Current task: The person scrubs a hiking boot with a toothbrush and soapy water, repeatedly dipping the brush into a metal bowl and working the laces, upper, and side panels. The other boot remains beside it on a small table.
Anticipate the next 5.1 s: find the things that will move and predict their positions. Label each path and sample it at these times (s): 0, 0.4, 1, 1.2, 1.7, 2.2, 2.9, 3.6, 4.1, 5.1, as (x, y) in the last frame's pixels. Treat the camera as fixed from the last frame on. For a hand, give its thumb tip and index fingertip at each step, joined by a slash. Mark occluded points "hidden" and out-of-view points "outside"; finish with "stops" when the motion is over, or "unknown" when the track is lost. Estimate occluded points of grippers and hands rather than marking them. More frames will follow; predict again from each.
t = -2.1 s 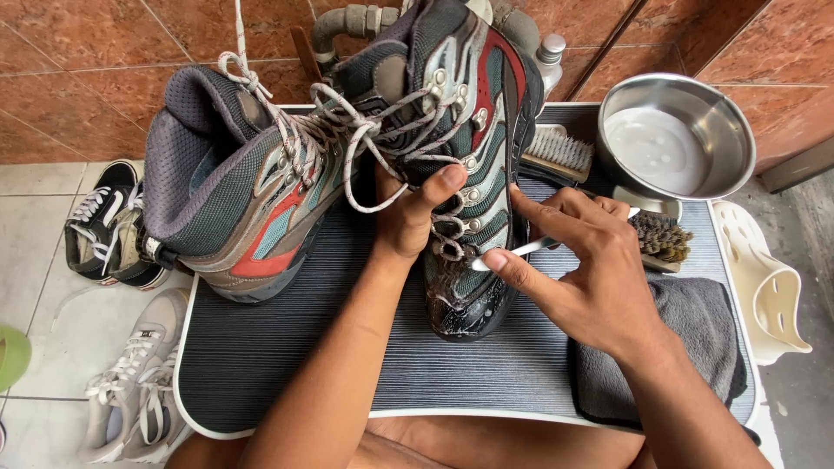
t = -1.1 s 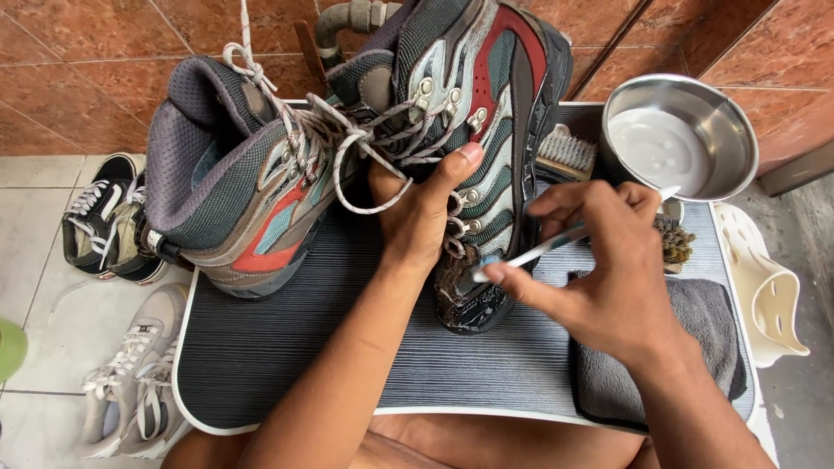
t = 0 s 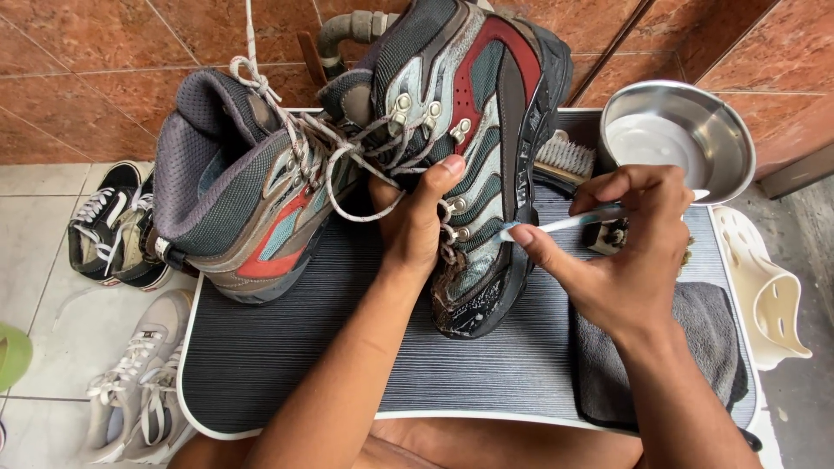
grey and red hiking boot: (472, 159) (477, 163) (476, 164) (477, 167) (476, 164) (478, 167) (477, 165) (479, 163) (483, 164) (495, 164)
white and blue toothbrush: (597, 216) (579, 230) (586, 238) (605, 226) (566, 284) (585, 290) (565, 305) (733, 164) (703, 184) (701, 217)
left hand: (456, 164)/(428, 128) (455, 167)/(418, 113) (434, 171)/(400, 113) (436, 173)/(398, 115) (430, 173)/(399, 117) (435, 174)/(400, 116) (431, 174)/(408, 119) (417, 169)/(410, 114) (423, 170)/(418, 112) (438, 172)/(428, 115)
right hand: (522, 228)/(612, 190) (509, 248)/(585, 217) (511, 287)/(568, 240) (532, 243)/(614, 207) (491, 336)/(552, 289) (495, 317)/(592, 294) (474, 342)/(546, 330) (709, 150)/(727, 141) (662, 160)/(675, 158) (681, 231)/(704, 206)

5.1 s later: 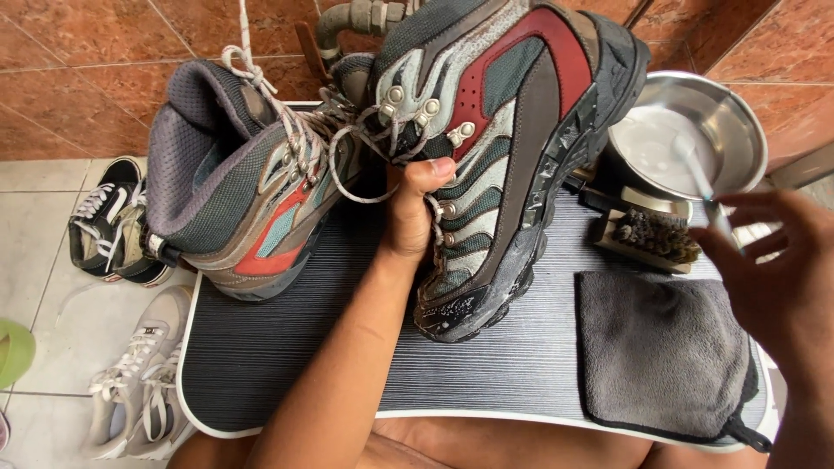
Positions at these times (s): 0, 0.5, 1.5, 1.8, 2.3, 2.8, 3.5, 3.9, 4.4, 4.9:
grey and red hiking boot: (502, 156) (513, 157) (527, 164) (530, 164) (533, 168) (534, 162) (537, 167) stops
white and blue toothbrush: (714, 211) (695, 222) (614, 227) (616, 234) (630, 220) (603, 248) (589, 248) (635, 221) (669, 186) (676, 204)
left hand: (442, 165)/(432, 106) (455, 167)/(443, 103) (469, 176)/(457, 105) (472, 178)/(460, 109) (477, 182)/(465, 114) (483, 183)/(473, 120) (484, 184)/(467, 115) (491, 185)/(459, 101) (491, 190)/(477, 112) (484, 187)/(482, 126)
right hand: (693, 226)/(718, 200) (681, 241)/(696, 216) (540, 295)/(590, 247) (534, 297)/(592, 259) (540, 279)/(602, 238) (507, 301)/(576, 262) (477, 286)/(557, 258) (512, 260)/(594, 231) (557, 211)/(645, 189) (587, 225)/(657, 205)

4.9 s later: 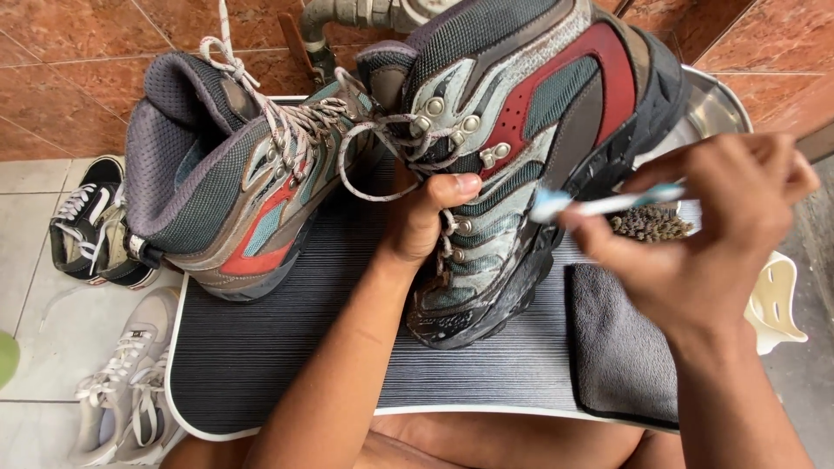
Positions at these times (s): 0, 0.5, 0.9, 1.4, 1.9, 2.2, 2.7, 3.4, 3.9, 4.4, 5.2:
grey and red hiking boot: (524, 164) (522, 169) (521, 178) (498, 180) (512, 188) (507, 188) (505, 187) (508, 189) (478, 181) stops
white and blue toothbrush: (662, 194) (630, 200) (658, 168) (629, 187) (679, 132) (675, 134) (693, 150) (689, 156) (777, 179) (665, 187) (723, 142)
left hand: (471, 181)/(469, 119) (462, 176)/(474, 117) (474, 193)/(492, 134) (442, 183)/(460, 125) (457, 190)/(479, 123) (456, 191)/(482, 143) (452, 188)/(473, 123) (455, 192)/(475, 129) (424, 184)/(428, 122) (447, 156)/(441, 100) (447, 146)/(449, 108)
right hand: (575, 217)/(644, 196) (534, 264)/(608, 212) (551, 235)/(625, 169) (525, 247)/(594, 198) (581, 186)/(651, 137) (572, 191)/(639, 148) (575, 198)/(658, 153) (602, 166)/(665, 132) (782, 181)/(786, 160) (606, 184)/(654, 175) (728, 135)/(727, 133)

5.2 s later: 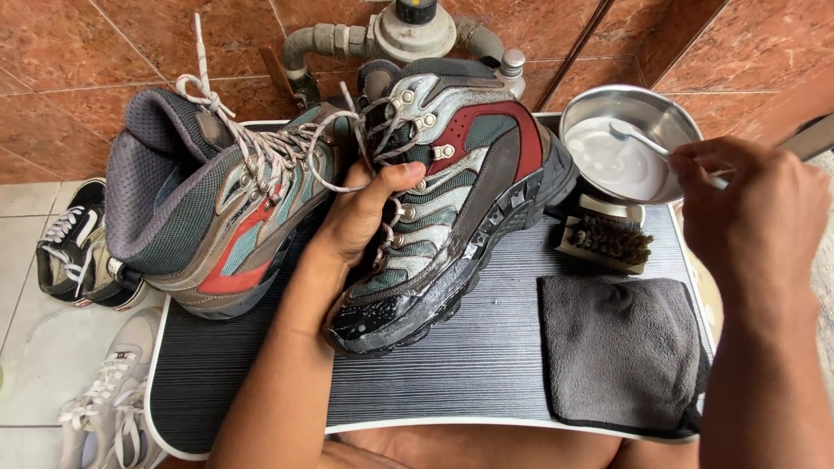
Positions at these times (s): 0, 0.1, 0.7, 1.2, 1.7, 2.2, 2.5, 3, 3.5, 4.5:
grey and red hiking boot: (448, 198) (447, 204) (450, 209) (448, 213) (449, 217) (447, 212) (445, 213) (453, 211) (455, 207) (469, 209)
white and blue toothbrush: (678, 159) (668, 166) (641, 205) (591, 236) (573, 251) (590, 246) (597, 246) (594, 252) (555, 270) (545, 276)
left hand: (416, 168)/(420, 131) (420, 170)/(419, 146) (417, 194)/(423, 153) (421, 210)/(446, 167) (419, 207)/(436, 164) (426, 212)/(395, 230) (437, 258)/(428, 209) (440, 261)/(416, 205) (442, 254)/(424, 161) (442, 261)/(440, 187)
right hand: (682, 153)/(681, 151) (669, 165)/(670, 161) (636, 211)/(633, 200) (562, 239)/(579, 237) (510, 278)/(561, 261) (526, 259)/(573, 249) (537, 258)/(584, 245) (532, 263)/(580, 253) (491, 284)/(544, 272) (480, 300)/(530, 280)

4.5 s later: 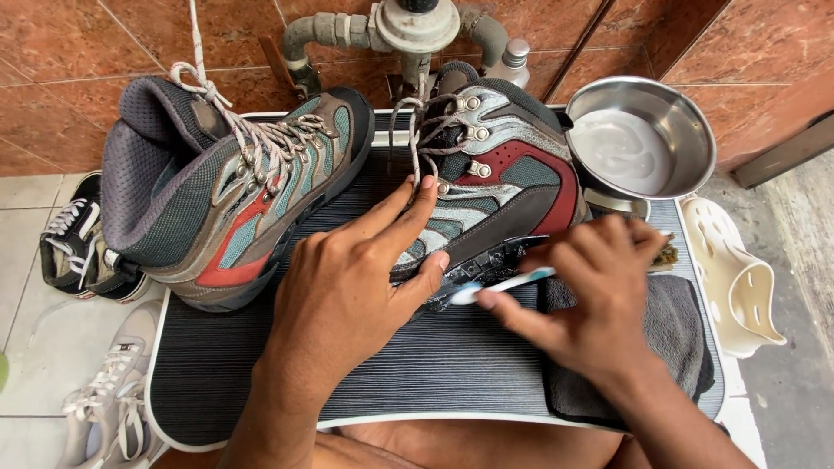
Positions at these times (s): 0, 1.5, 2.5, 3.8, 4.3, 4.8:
white and blue toothbrush: (545, 272) (561, 249) (636, 251) (625, 271) (607, 267) (597, 259)
left hand: (439, 257)/(437, 180) (415, 250)/(450, 209) (439, 257)/(450, 211) (441, 264)/(451, 218) stops
right hand: (477, 296)/(529, 276) (484, 257)/(545, 249) (567, 259)/(618, 247) (558, 291)/(608, 277) (537, 293)/(591, 274) (521, 273)/(579, 259)

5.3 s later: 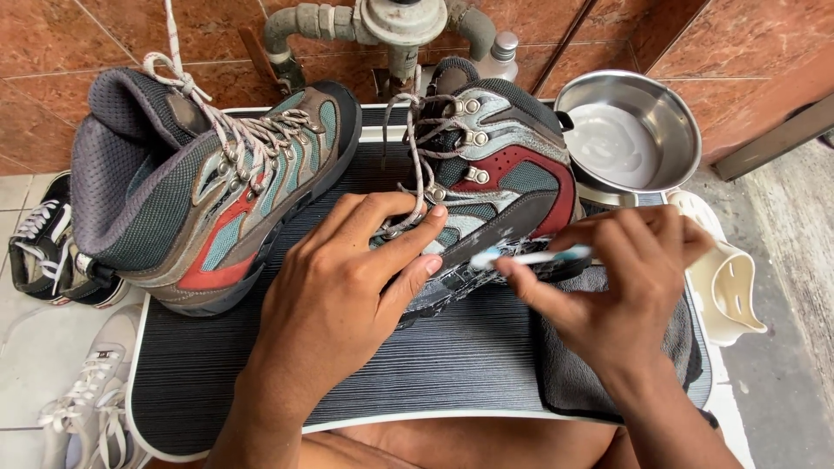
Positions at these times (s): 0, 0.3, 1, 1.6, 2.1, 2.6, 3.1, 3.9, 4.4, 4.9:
grey and red hiking boot: (469, 203) (469, 205) (469, 206) (469, 207) (470, 207) (470, 208) (470, 210) (474, 211) (477, 216) (479, 219)
white and blue toothbrush: (573, 254) (545, 265) (564, 270) (595, 263) (652, 234) (661, 230) (614, 253) (685, 163) (669, 179) (663, 202)
left hand: (436, 258)/(444, 216) (438, 261)/(445, 219) (437, 264)/(444, 218) (437, 264)/(445, 224) (437, 264)/(444, 223) (435, 265)/(443, 224) (437, 265)/(445, 224) (432, 270)/(442, 226) (433, 281)/(445, 227) (433, 279)/(441, 223)
right hand: (496, 258)/(558, 252) (469, 286)/(533, 273) (489, 292)/(543, 273) (525, 286)/(575, 269) (588, 224)/(640, 229) (595, 222)/(643, 222) (551, 267)/(595, 258) (710, 164)/(661, 158) (693, 181)/(659, 174) (687, 209)/(665, 209)

